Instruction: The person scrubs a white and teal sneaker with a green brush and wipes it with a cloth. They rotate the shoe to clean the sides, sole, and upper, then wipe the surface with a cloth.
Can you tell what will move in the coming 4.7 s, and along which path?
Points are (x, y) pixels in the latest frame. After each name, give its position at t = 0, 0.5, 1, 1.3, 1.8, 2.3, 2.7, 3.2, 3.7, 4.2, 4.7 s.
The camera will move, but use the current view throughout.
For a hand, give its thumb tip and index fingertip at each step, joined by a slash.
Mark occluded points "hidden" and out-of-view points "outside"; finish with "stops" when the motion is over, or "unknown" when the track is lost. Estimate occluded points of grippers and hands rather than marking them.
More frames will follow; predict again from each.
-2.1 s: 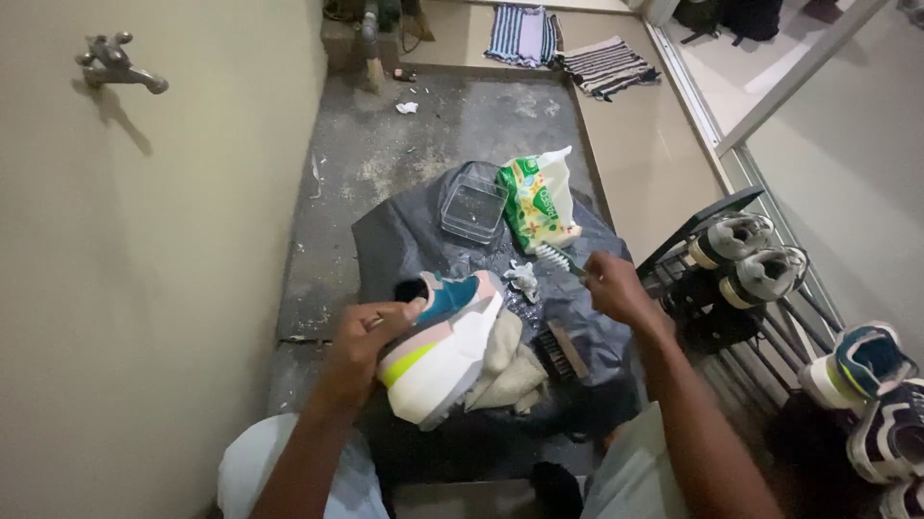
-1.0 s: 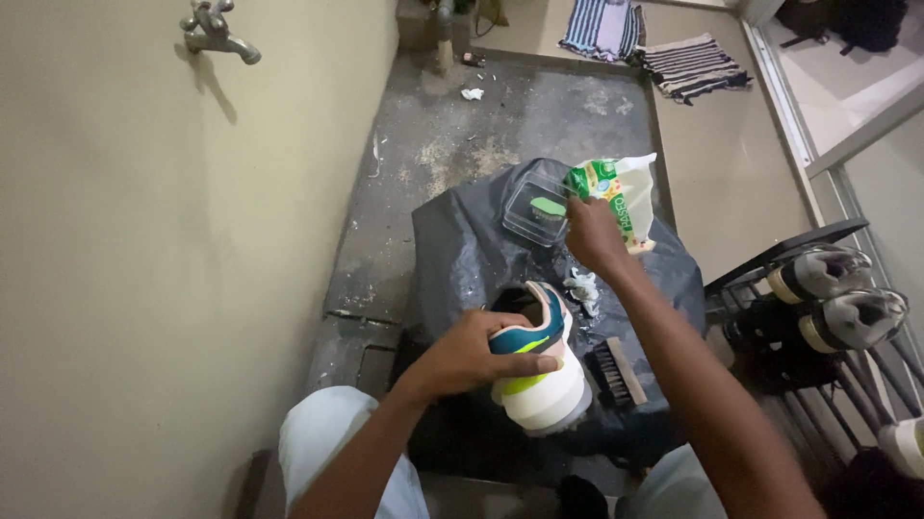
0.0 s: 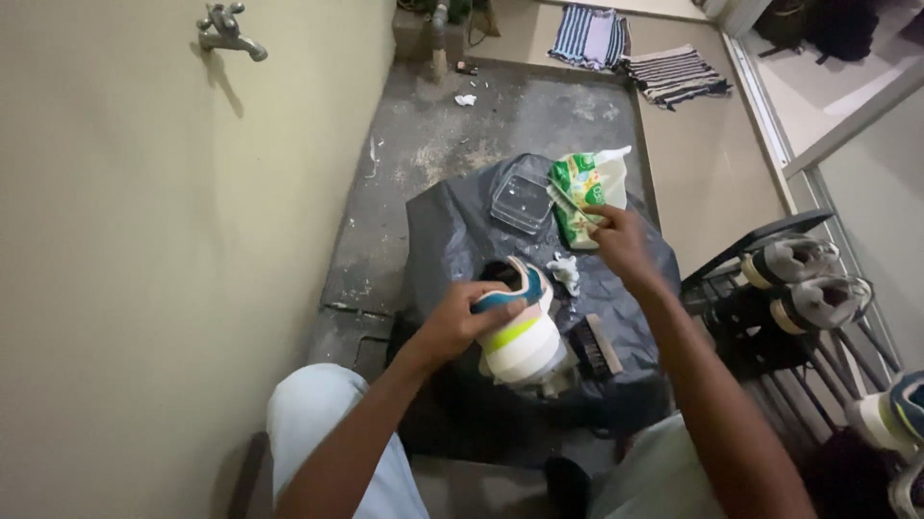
white and teal sneaker: (517, 323) (519, 367) (531, 381) (536, 378) (531, 374) (528, 362) (525, 357) (533, 355) (535, 366) (537, 353) (532, 350)
green scrub brush: (572, 206) (594, 383) (586, 413) (573, 440) (588, 401) (580, 411) (571, 414) (550, 430) (581, 392) (591, 376) (560, 406)
left hand: (526, 306)/(520, 315) (517, 335)/(507, 361) (533, 350)/(519, 383) (541, 345)/(523, 374) (537, 339)/(529, 367) (522, 324)/(517, 349) (514, 315)/(510, 341) (523, 316)/(519, 346) (534, 327)/(524, 358) (544, 308)/(528, 338) (542, 304)/(550, 321)
right hand: (582, 232)/(578, 212) (620, 426)/(620, 379) (601, 486)/(603, 435) (593, 499)/(589, 465) (602, 459)/(606, 422) (591, 475)/(595, 442) (583, 480)/(586, 444) (559, 485)/(564, 456) (583, 448)/(593, 413) (597, 437)/(602, 402) (567, 467)/(571, 434)

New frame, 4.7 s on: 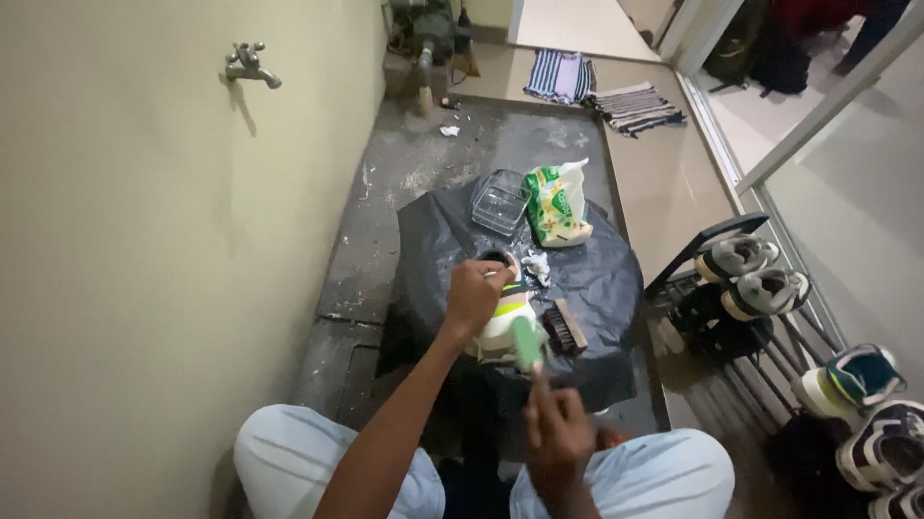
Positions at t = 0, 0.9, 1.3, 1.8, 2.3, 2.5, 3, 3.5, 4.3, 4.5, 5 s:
white and teal sneaker: (505, 308) (505, 308) (515, 314) (539, 320) (516, 312) (520, 310) (507, 316) (504, 310) (501, 305) (502, 305) (501, 297)
green scrub brush: (528, 349) (549, 333) (565, 329) (595, 351) (585, 338) (595, 328) (582, 320) (578, 310) (541, 321) (535, 321) (563, 309)
left hand: (512, 269)/(520, 285) (517, 272)/(518, 291) (528, 255)/(514, 286) (570, 289)/(554, 287) (566, 270)/(542, 283) (574, 266)/(551, 277) (577, 273)/(550, 284) (554, 257)/(526, 281) (544, 253)/(524, 280) (546, 253)/(525, 280) (541, 260)/(511, 280)
right hand: (535, 399)/(537, 370) (555, 378)/(559, 352) (571, 381)/(578, 350) (597, 365)/(596, 343) (592, 357)/(589, 342) (602, 351)/(600, 337) (582, 361)/(590, 333) (578, 350)/(586, 325) (544, 359)/(549, 334) (542, 361)/(545, 336) (556, 348)/(567, 323)

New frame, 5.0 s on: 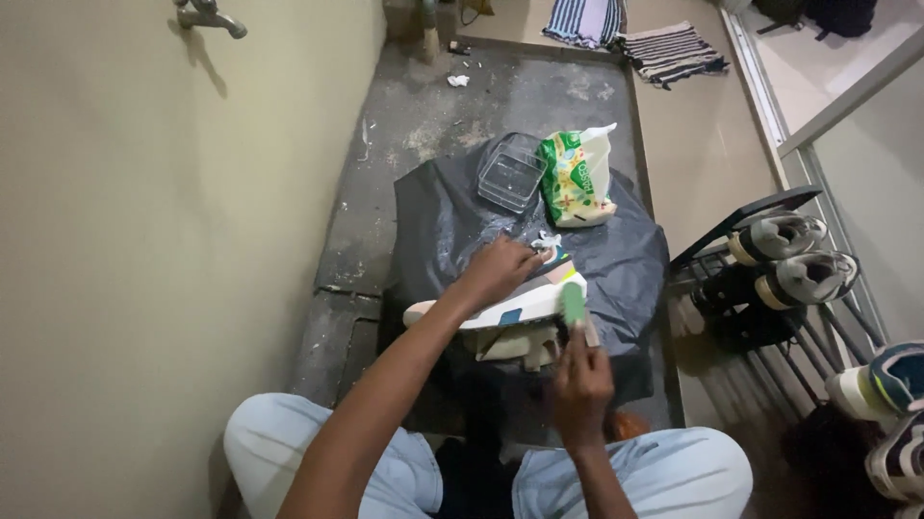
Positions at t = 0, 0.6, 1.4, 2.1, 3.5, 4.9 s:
white and teal sneaker: (502, 296) (505, 296) (504, 298) (511, 292) (455, 285) (485, 281)
green scrub brush: (575, 308) (543, 321) (578, 309) (660, 297) (515, 171) (533, 318)
left hand: (550, 253)/(515, 276) (550, 255)/(518, 277) (550, 254)/(521, 281) (571, 244)/(543, 249) (460, 220)/(454, 249) (486, 218)/(468, 245)
right hand: (564, 352)/(578, 326) (547, 368)/(549, 340) (575, 354)/(585, 327) (663, 332)/(672, 306) (530, 188)/(529, 158) (550, 358)/(556, 323)

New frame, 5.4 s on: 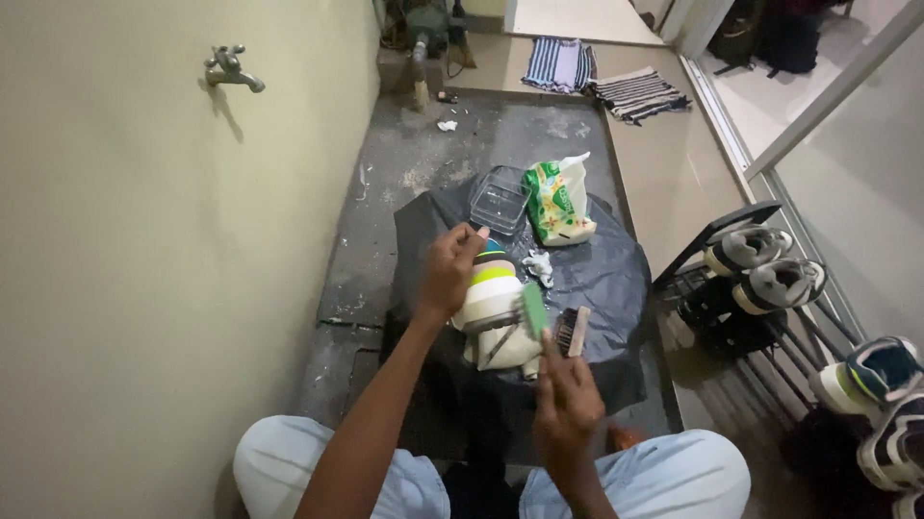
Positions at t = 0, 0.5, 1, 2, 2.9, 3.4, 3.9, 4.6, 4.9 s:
white and teal sneaker: (488, 288) (498, 290) (510, 286) (493, 264) (422, 290) (419, 296) (420, 307) (407, 312) (421, 306)
green scrub brush: (536, 313) (537, 314) (482, 350) (635, 298) (576, 284) stops
beige cloth: (507, 347) (507, 347) (507, 347) (507, 347) (496, 326) (499, 314) (481, 339) (485, 341) (497, 334)
left hand: (485, 235)/(478, 256) (495, 232)/(477, 267) (500, 235)/(489, 267) (489, 244)/(482, 234) (447, 245)/(429, 248) (462, 253)/(439, 248) (483, 257)/(464, 254) (484, 263)/(468, 254) (483, 258)/(473, 252)
right hand: (542, 367)/(548, 333) (558, 348)/(562, 324) (517, 376)/(513, 353) (647, 311)/(646, 305) (506, 297)/(516, 300) (538, 263)/(537, 266) (503, 295)/(492, 265) (508, 294)/(499, 278) (495, 298)/(496, 278)

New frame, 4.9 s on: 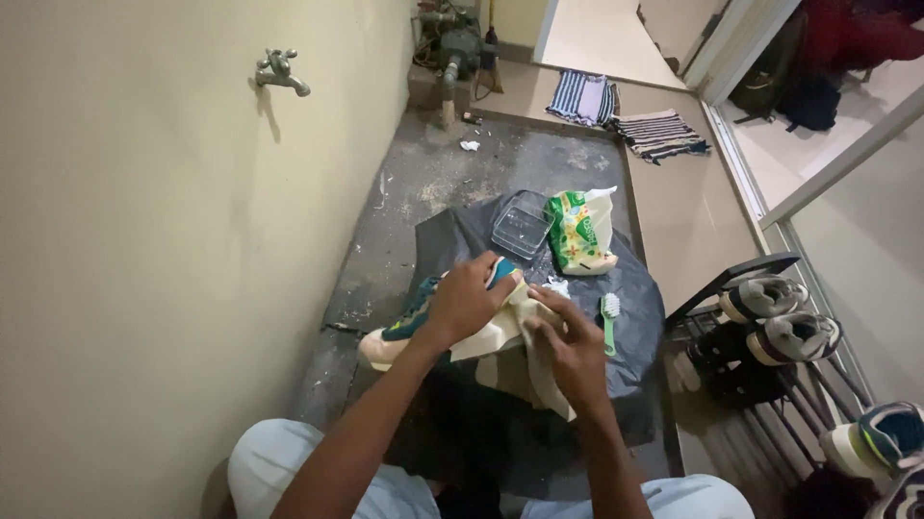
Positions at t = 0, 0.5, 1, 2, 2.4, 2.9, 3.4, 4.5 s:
white and teal sneaker: (448, 320) (499, 315) (522, 316) (489, 308) (495, 306) (463, 286) (502, 311) (502, 313)
green scrub brush: (609, 321) (609, 321) (609, 321) (611, 316) (641, 312) (543, 329) (590, 316) (527, 344)
beige cloth: (528, 358) (547, 364) (547, 386) (513, 388) (513, 388) (505, 366) (542, 343) (542, 343)
left hand: (516, 279)/(504, 272) (530, 276)/(527, 279) (530, 281)/(527, 289) (551, 274)/(530, 268) (565, 278)/(541, 274) (527, 242)/(500, 252) (568, 279)/(543, 284) (549, 279)/(559, 282)
right hand: (525, 321)/(528, 301) (569, 312)/(561, 297) (575, 321)/(570, 299) (607, 329)/(609, 350) (633, 344)/(636, 341) (536, 353)/(537, 351) (593, 354)/(598, 338) (541, 397)/(538, 369)

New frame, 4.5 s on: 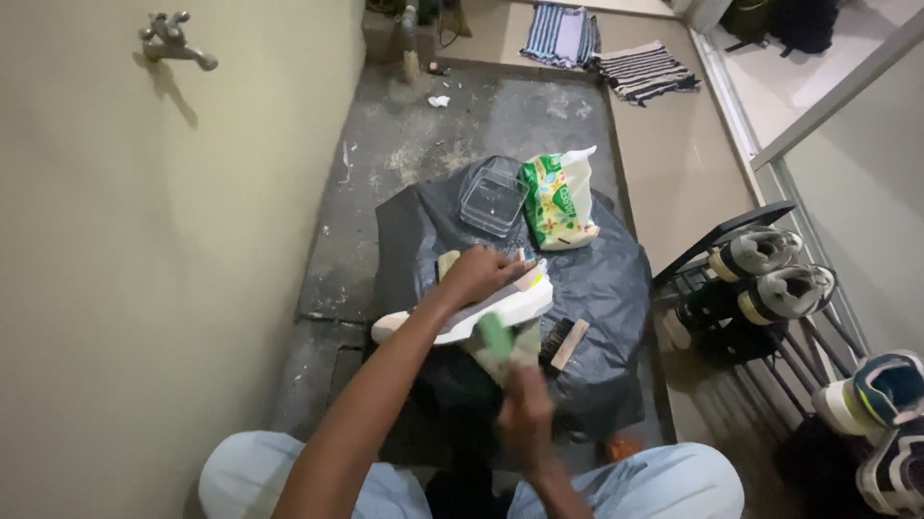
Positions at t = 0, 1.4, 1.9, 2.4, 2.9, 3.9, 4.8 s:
white and teal sneaker: (471, 306) (464, 302) (466, 301) (468, 298) (469, 300) (439, 300) (431, 269)
green scrub brush: (498, 340) (481, 343) (536, 311) (462, 344) (514, 322) (534, 213) (535, 194)
left hand: (519, 264)/(531, 264) (520, 269)/(514, 263) (494, 270)/(496, 262) (494, 268)/(493, 260) (491, 269)/(493, 258) (472, 247)/(457, 253) (443, 201)/(437, 222)
right hand: (519, 392)/(513, 363) (504, 398)/(490, 369) (536, 352)/(545, 329) (490, 390)/(473, 368) (525, 361)/(516, 347) (552, 239)/(549, 222) (554, 210)/(549, 197)

